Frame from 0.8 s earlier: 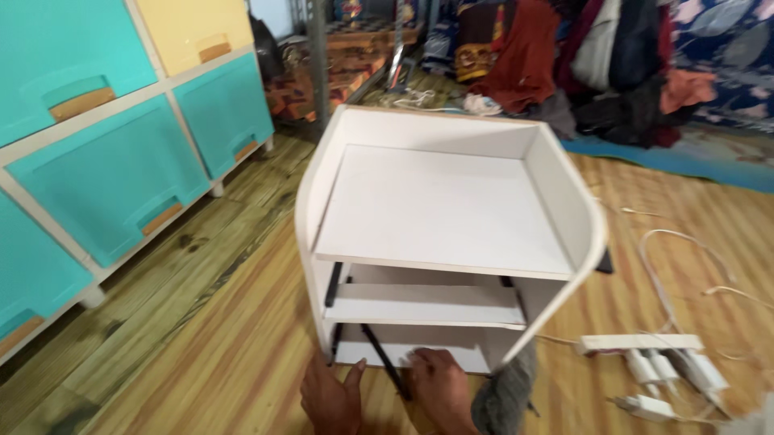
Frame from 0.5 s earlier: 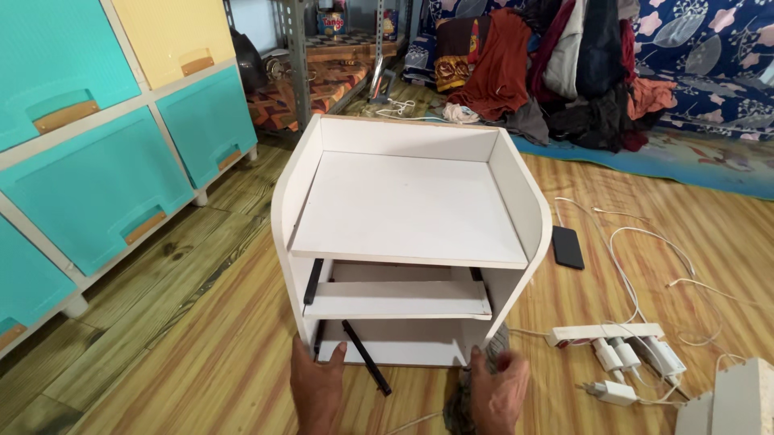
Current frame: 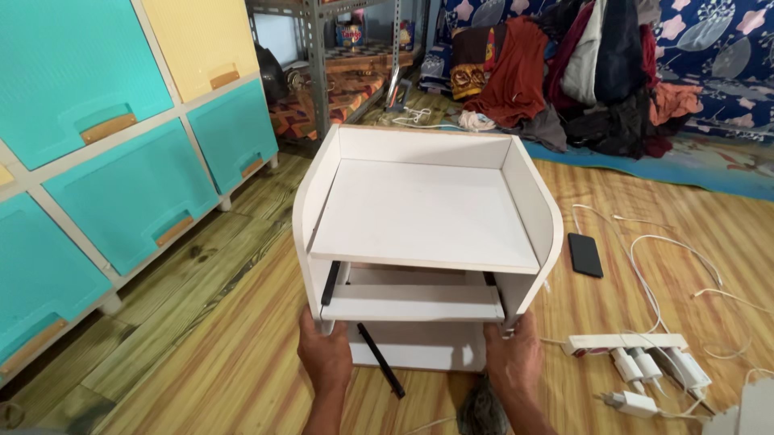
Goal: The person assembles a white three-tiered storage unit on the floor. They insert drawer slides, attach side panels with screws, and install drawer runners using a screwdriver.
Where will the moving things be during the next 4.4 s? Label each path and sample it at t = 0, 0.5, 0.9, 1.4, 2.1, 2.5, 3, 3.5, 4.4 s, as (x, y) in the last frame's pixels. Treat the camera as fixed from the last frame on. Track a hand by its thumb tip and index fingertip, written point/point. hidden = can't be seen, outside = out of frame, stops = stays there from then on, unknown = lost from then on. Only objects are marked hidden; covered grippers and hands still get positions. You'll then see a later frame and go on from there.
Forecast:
left hand: (344, 320)/(318, 302) (340, 323)/(319, 323) (339, 319)/(338, 313) (312, 318)/(330, 308) (318, 303)/(327, 308) (320, 305)/(326, 312) (413, 309)/(405, 312) (442, 311)/(450, 315) (476, 315)/(484, 321)
right hand: (489, 326)/(508, 314) (474, 328)/(510, 317) (481, 322)/(519, 322) (389, 301)/(374, 307) (455, 308)/(447, 311) (454, 311)/(448, 312) (476, 314)/(466, 314) (488, 322)/(479, 317) (498, 336)/(502, 317)

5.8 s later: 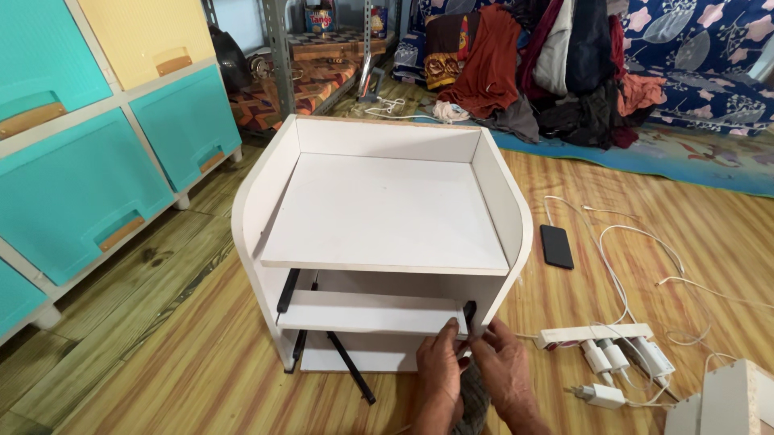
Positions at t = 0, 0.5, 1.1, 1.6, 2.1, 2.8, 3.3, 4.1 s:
left hand: (451, 319)/(464, 330) (444, 314)/(451, 316) (442, 309)/(457, 310) (436, 309)/(453, 301) (440, 303)/(454, 302) (426, 306)/(452, 302) (422, 303)/(450, 297) (447, 317)/(453, 321)
right hand: (474, 338)/(471, 325) (471, 334)/(481, 314) (470, 311)/(478, 319) (473, 313)/(484, 314) (475, 332)/(474, 322) (469, 326)/(495, 300) (474, 332)/(486, 315) (465, 339)/(471, 301)

